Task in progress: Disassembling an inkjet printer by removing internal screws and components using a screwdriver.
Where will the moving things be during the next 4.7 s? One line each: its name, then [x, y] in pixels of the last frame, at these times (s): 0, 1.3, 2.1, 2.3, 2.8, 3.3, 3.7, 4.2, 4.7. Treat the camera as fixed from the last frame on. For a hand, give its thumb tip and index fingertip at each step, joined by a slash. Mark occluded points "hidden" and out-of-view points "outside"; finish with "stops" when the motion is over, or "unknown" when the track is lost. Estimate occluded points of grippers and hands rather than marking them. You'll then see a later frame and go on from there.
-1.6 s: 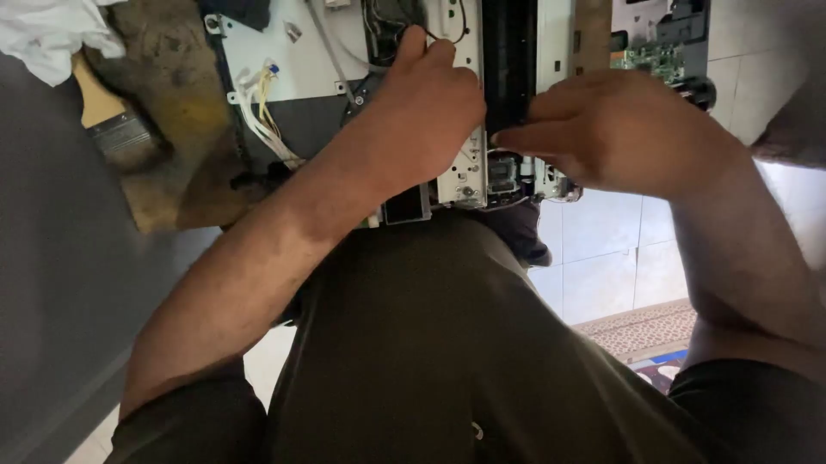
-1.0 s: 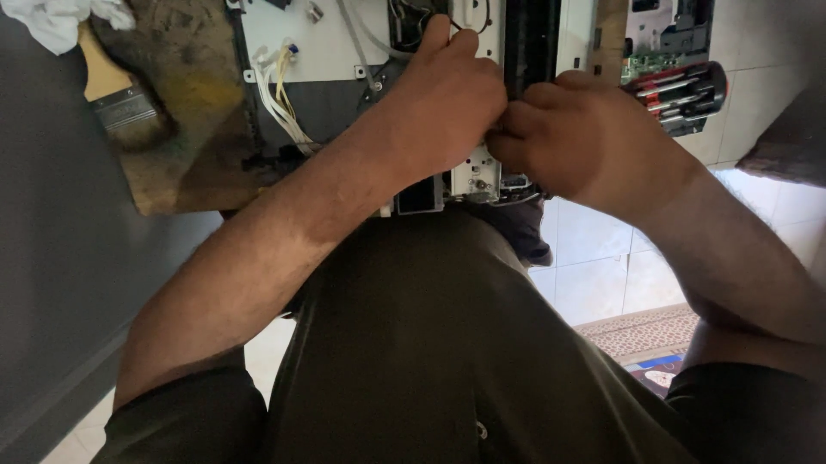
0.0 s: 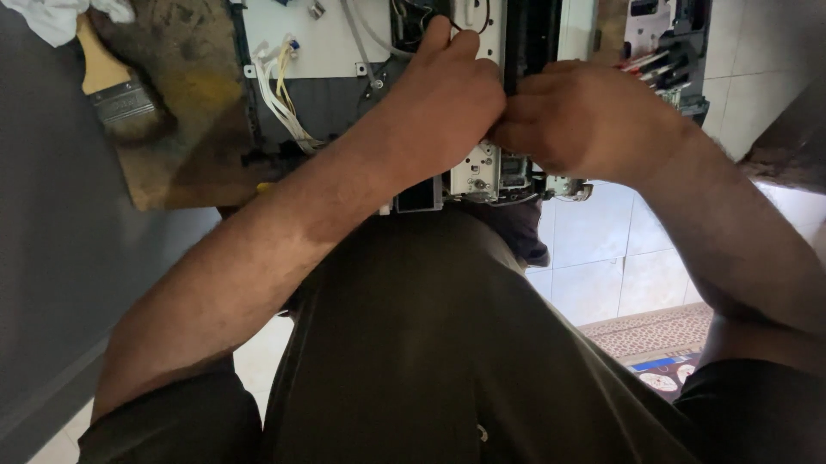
black and red multi-bit screwdriver: [645, 73] [627, 45] [643, 88] [633, 68] [660, 110] [629, 70] [651, 109] [705, 138] [654, 120]
left hand: [488, 115]/[477, 126] [482, 107]/[460, 136] [484, 119]/[467, 143] [479, 108]/[463, 136] [484, 115]/[465, 138] [482, 112]/[463, 136] [486, 114]/[469, 137] [479, 124]/[468, 146] [488, 120]/[469, 139]
right hand: [516, 126]/[500, 138] [503, 101]/[523, 146] [514, 135]/[520, 154] [488, 113]/[511, 147] [497, 150]/[508, 156] [483, 129]/[499, 145] [509, 150]/[511, 159] [523, 150]/[530, 164] [515, 133]/[501, 149]

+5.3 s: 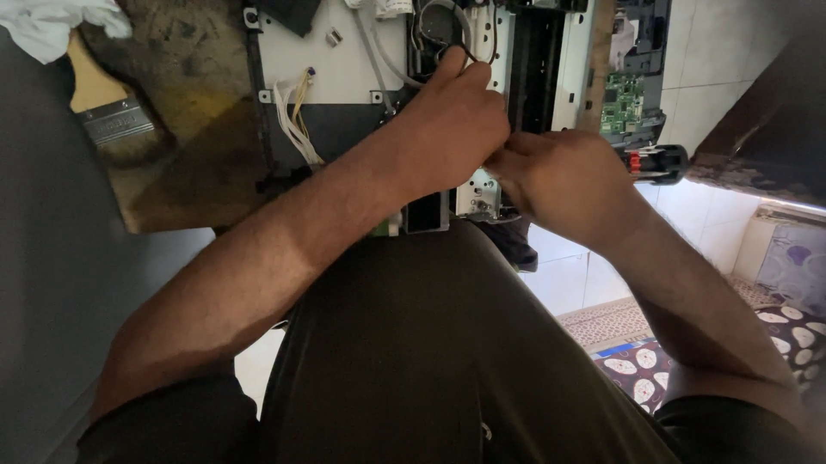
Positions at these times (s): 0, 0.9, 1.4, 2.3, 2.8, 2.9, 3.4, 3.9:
black and red multi-bit screwdriver: [641, 164] [629, 132] [632, 136] [717, 177] [593, 175] [592, 175] [647, 228] [637, 234]
left hand: [491, 141]/[473, 160] [489, 134]/[466, 156] [486, 136]/[474, 160] [471, 142]/[476, 158] [482, 151]/[481, 148] [481, 158]/[484, 158] [405, 133]/[405, 132] [404, 145]/[403, 129]
right hand: [503, 164]/[500, 173] [495, 165]/[495, 168] [511, 152]/[504, 170] [558, 151]/[559, 163] [569, 166]/[573, 173] [571, 166]/[571, 169] [674, 191]/[679, 174] [676, 210]/[681, 193]

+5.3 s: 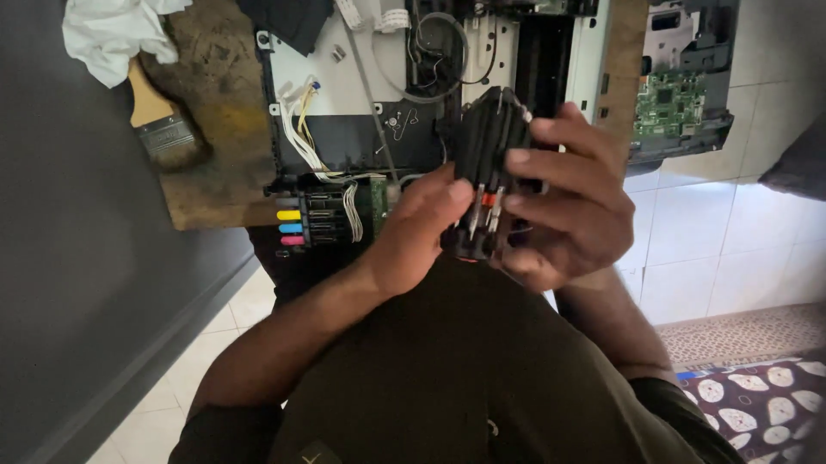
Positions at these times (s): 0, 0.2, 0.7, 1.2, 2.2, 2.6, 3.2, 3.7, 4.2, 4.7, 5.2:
black and red multi-bit screwdriver: [488, 177] [492, 183] [523, 191] [548, 221] [551, 174] [502, 182] [624, 178] [744, 194] outside [631, 243] [605, 223]
left hand: [466, 191]/[506, 179] [474, 203]/[514, 203] [488, 213]/[510, 244] [503, 243]/[523, 277] [485, 230]/[473, 219] [438, 176]/[430, 187] [457, 170]/[462, 167] [530, 206]/[530, 213] [377, 210]/[375, 192] [321, 267]/[310, 222] [339, 240]/[323, 232]
right hand: [511, 266]/[508, 200] [525, 217]/[567, 126] [510, 241]/[534, 140] [564, 254]/[555, 130] [542, 217]/[584, 130] [446, 215]/[537, 129] [593, 200]/[617, 84] [823, 230]/[789, 155] [785, 226]/[771, 221] [563, 257]/[593, 227] [553, 234]/[578, 224]

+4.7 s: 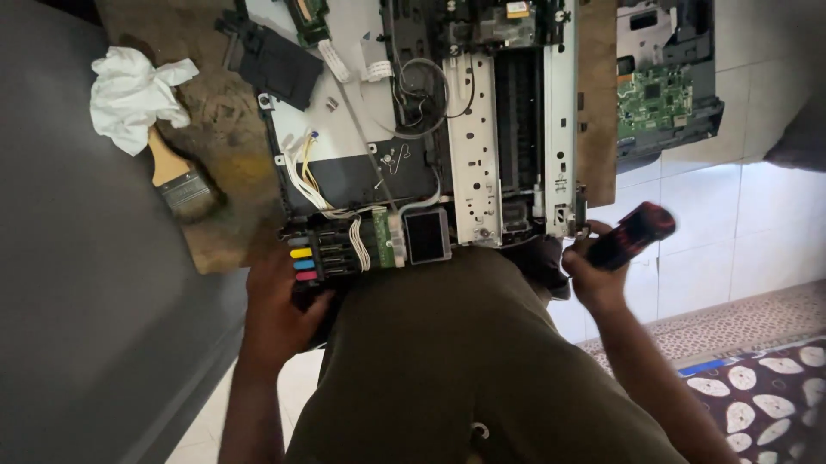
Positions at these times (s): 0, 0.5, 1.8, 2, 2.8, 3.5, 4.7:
black and red multi-bit screwdriver: [629, 237] [600, 220] [768, 250] [765, 249] [396, 255] [208, 216] [220, 235]
small metal bracket: [581, 210] [581, 210] [581, 210] [581, 210] [581, 210] [574, 207] [438, 176]
left hand: [328, 290]/[313, 249] [343, 263]/[326, 257] [337, 255]/[322, 249] [331, 269]/[319, 239] [466, 307]/[468, 225] [263, 266]/[279, 222] [265, 288]/[291, 234]
right hand: [563, 257]/[589, 225] [551, 235]/[574, 223] [771, 276]/[704, 242] [790, 253]/[694, 211] [423, 308]/[432, 265] [571, 231]/[568, 202] [444, 164]/[441, 171]

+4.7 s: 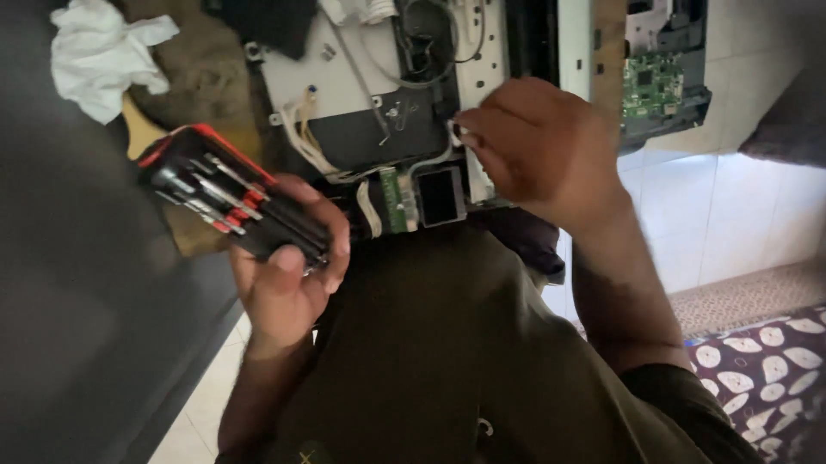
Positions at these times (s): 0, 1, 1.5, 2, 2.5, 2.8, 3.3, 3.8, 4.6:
black and red multi-bit screwdriver: [235, 200] [672, 209] [646, 156] [627, 146] [619, 194] [631, 181] [635, 176] [637, 172] [617, 174]
small metal bracket: [461, 133] [417, 131] stops
left hand: [291, 254]/[309, 200] [530, 229]/[554, 194] [539, 176]/[538, 165] [535, 173]/[527, 172] [528, 182]/[526, 173] [527, 180]/[534, 189] [531, 182]/[533, 180] [548, 178]/[562, 161] [521, 182]/[523, 174]
right hand: [465, 121]/[462, 127] [638, 261]/[662, 179] [593, 195]/[625, 135] [576, 177]/[607, 129] [616, 247]/[655, 175] [641, 245]/[602, 180] [645, 224]/[686, 138] [605, 188]/[743, 82] [567, 206]/[742, 94]

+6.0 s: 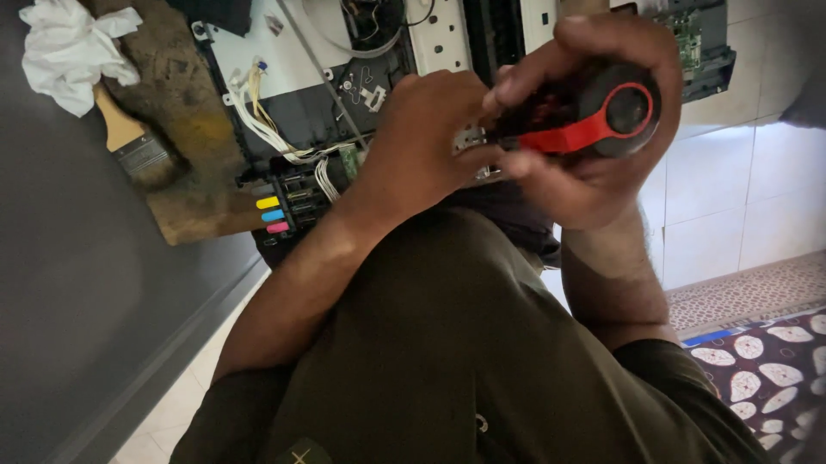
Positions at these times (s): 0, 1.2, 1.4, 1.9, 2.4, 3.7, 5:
black and red multi-bit screwdriver: [581, 113] [682, 156] [701, 168] [684, 173] [675, 173] [638, 202] [597, 202]
left hand: [513, 151]/[496, 124] [465, 124]/[470, 141] [475, 125]/[483, 124] [362, 122]/[357, 105] [466, 175]/[467, 116] [497, 196]/[523, 170] [490, 199]/[511, 168]
right hand: [509, 164]/[575, 34] [638, 182]/[647, 136] [660, 198]/[663, 166] [694, 204]/[678, 167] [644, 201]/[670, 148] [582, 231]/[655, 176] [537, 238]/[595, 188]

